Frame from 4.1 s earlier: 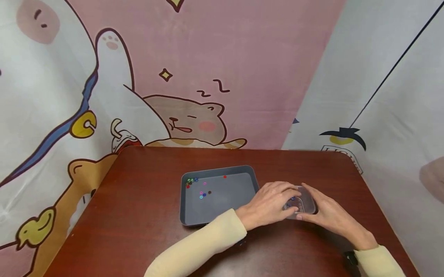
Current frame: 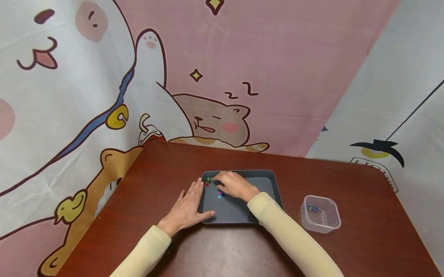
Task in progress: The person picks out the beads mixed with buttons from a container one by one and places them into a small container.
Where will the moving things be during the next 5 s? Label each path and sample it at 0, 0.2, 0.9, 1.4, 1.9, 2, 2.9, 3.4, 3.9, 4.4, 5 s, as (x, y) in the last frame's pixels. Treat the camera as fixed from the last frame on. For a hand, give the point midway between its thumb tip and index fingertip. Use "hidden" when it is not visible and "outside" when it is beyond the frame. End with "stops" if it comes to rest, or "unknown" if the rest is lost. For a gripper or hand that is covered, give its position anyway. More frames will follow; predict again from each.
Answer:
blue bead: (216, 182) (217, 182) (218, 182) (224, 179) (240, 180) (247, 182) (305, 196) (323, 209) (325, 211) (317, 210) (317, 210)
right hand: (219, 184) (221, 185) (222, 183) (226, 180) (242, 182) (250, 184) (309, 201) (327, 213) (330, 216) (328, 213) (287, 196)

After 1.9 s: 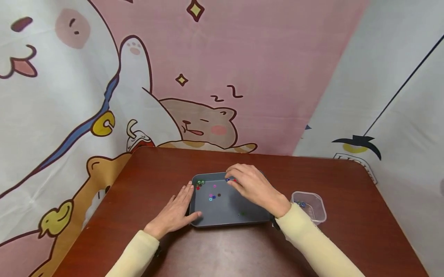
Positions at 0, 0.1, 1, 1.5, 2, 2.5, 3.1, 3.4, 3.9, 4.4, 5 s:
blue bead: (228, 180) (235, 182) (291, 192) (309, 203) (311, 205) (303, 204) stops
right hand: (231, 182) (238, 184) (296, 196) (313, 207) (316, 209) (314, 207) (274, 192) (251, 189) (220, 184) (209, 186) (204, 186)

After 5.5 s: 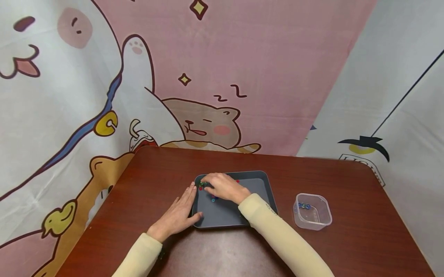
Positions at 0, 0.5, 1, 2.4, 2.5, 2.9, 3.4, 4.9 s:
green bead: (205, 184) (205, 185) (206, 185) (206, 186) (206, 185) (208, 181) (216, 174) (270, 184)
right hand: (207, 186) (207, 187) (208, 187) (210, 189) (209, 188) (210, 182) (218, 176) (273, 186)

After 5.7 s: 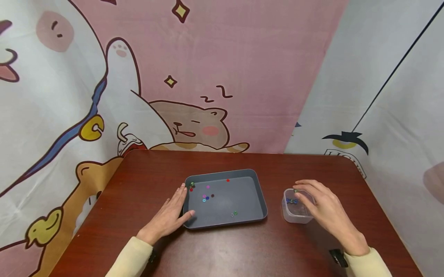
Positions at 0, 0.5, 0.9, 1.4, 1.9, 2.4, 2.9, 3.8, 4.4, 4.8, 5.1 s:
green bead: (296, 191) (300, 196) (301, 199) (294, 205) stops
right hand: (300, 193) (304, 199) (305, 202) (303, 200) (272, 189) (232, 179) (209, 177) (201, 183) (200, 182) (199, 183) (196, 186)

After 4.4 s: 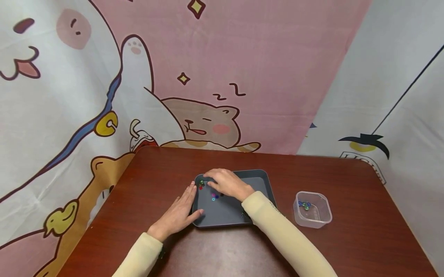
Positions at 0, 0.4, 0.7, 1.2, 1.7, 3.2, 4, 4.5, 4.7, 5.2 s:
green bead: (202, 182) (202, 182) (202, 182) (203, 184) (203, 185) (221, 175) (240, 171) (260, 173) (269, 174) (291, 179)
right hand: (210, 180) (209, 181) (206, 184) (205, 186) (207, 186) (222, 177) (243, 173) (263, 175) (272, 177) (296, 180)

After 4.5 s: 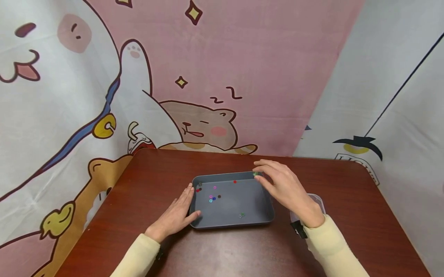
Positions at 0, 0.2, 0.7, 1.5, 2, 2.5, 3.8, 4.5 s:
green bead: (255, 174) (264, 175) (286, 179) (308, 196) (308, 204) stops
right hand: (259, 176) (268, 178) (291, 181) (312, 199) (313, 207) (311, 204) (245, 174) (218, 174)

